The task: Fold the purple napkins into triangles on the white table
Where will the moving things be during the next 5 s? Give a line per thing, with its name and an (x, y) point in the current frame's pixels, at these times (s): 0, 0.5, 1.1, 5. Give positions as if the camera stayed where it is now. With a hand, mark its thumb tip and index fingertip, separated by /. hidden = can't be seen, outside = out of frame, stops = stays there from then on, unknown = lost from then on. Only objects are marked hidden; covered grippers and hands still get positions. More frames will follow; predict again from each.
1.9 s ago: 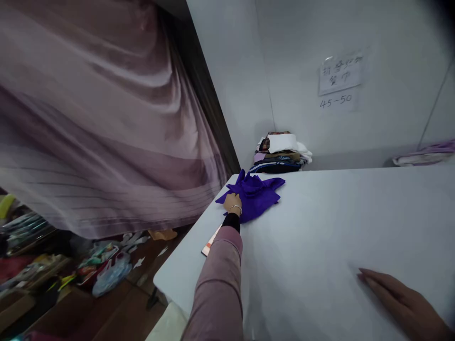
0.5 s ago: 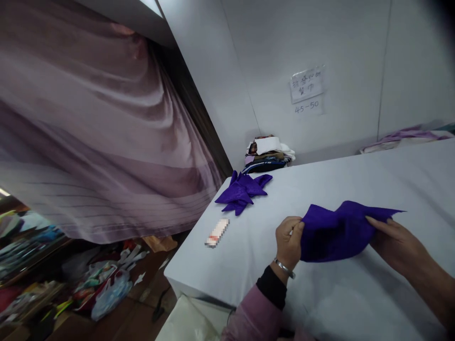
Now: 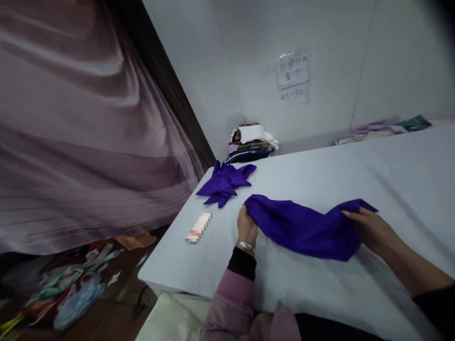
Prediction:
purple cloth napkin: (307, 228) (319, 234) (316, 236) (336, 234)
left hand: (245, 202)/(251, 202) (241, 215)/(240, 212) (274, 203)/(275, 204) (267, 222)/(275, 221)
right hand: (341, 212)/(341, 211) (384, 227)/(379, 222) (345, 213)/(342, 216) outside

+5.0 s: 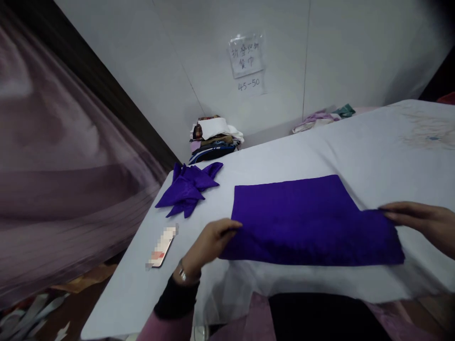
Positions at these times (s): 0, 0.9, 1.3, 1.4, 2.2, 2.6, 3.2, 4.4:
purple cloth napkin: (299, 225) (295, 210) (299, 210) (291, 209) (286, 209) (287, 210) (293, 209) (284, 199)
left hand: (235, 231)/(243, 228) (237, 193)/(235, 188) (236, 192)/(234, 188) (236, 191)/(234, 188) (237, 188)/(236, 186) (237, 188)/(236, 186) (239, 189)/(238, 190) (268, 221)/(260, 208)
right hand: (384, 213)/(380, 211) (335, 180)/(332, 179) (332, 180)/(332, 179) (331, 180)/(330, 178) (334, 178)/(331, 174) (336, 179)/(333, 173) (333, 179)/(332, 177) (286, 226)/(284, 209)

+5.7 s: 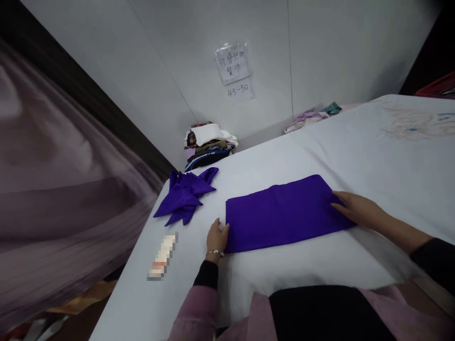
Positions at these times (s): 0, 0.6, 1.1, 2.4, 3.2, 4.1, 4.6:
purple cloth napkin: (283, 213) (281, 214) (277, 216) (282, 214) (275, 213) (279, 217) (277, 200)
left hand: (226, 224)/(219, 218) (225, 226)/(223, 227) (220, 223)/(221, 225) (225, 227)/(219, 220) (266, 235)/(262, 221) (228, 207)/(223, 203) (224, 193)/(218, 188)
right hand: (332, 204)/(328, 194) (330, 198)/(330, 191) (324, 191)/(326, 194) (281, 238)/(274, 219) (263, 246)/(260, 222) (306, 182)/(307, 173) (304, 166)/(305, 157)

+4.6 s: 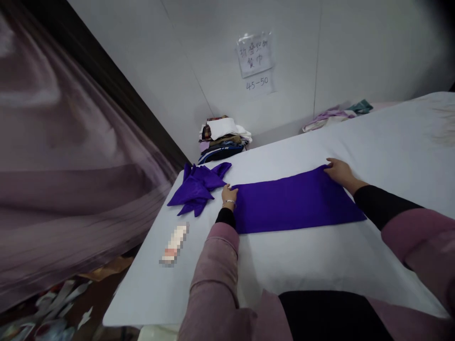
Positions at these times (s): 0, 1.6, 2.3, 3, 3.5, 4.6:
left hand: (237, 188)/(231, 184) (238, 211)/(230, 204) (262, 194)/(254, 187) (262, 191)/(257, 185) unknown
right hand: (325, 168)/(327, 159) (335, 211)/(330, 201) (274, 194)/(276, 183) (264, 197)/(266, 186) (305, 183)/(309, 173) (296, 213)/(299, 196)

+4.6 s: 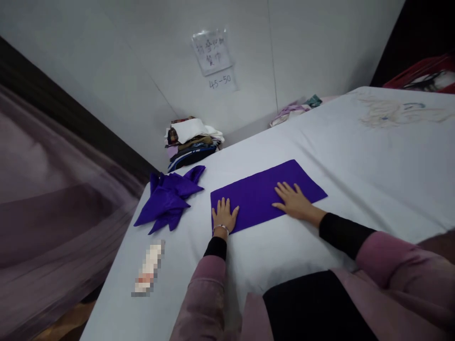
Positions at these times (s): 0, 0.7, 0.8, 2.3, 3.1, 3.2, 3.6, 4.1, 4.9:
right hand: (272, 204)/(273, 187) (258, 214)/(257, 198) (263, 217)/(261, 199) (288, 168)/(292, 160) (311, 184)/(307, 178) (301, 185)/(301, 175) (273, 205)/(271, 191) (311, 196)/(304, 177) (273, 212)/(269, 198)

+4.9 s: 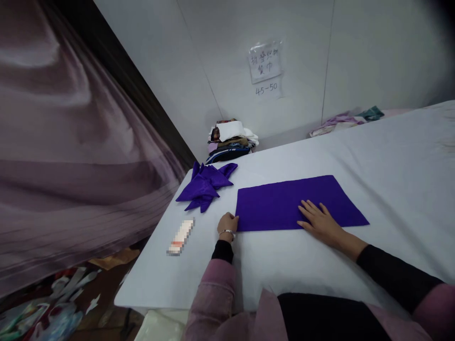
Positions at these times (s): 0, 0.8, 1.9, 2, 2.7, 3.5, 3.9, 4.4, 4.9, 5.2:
left hand: (237, 216)/(235, 219) (268, 193)/(261, 186) (264, 190)/(259, 183) (260, 201)/(257, 191) (235, 228)/(243, 223) (242, 194)/(240, 192) (264, 202)/(259, 193) unknown
right hand: (298, 223)/(296, 208) (280, 191)/(283, 182) (354, 213)/(352, 197) (358, 226)/(345, 211) (355, 215)/(344, 213) (335, 176)/(333, 176) (273, 206)/(272, 194) (312, 183)/(315, 175) (291, 204)/(291, 191) (294, 205)/(291, 193)

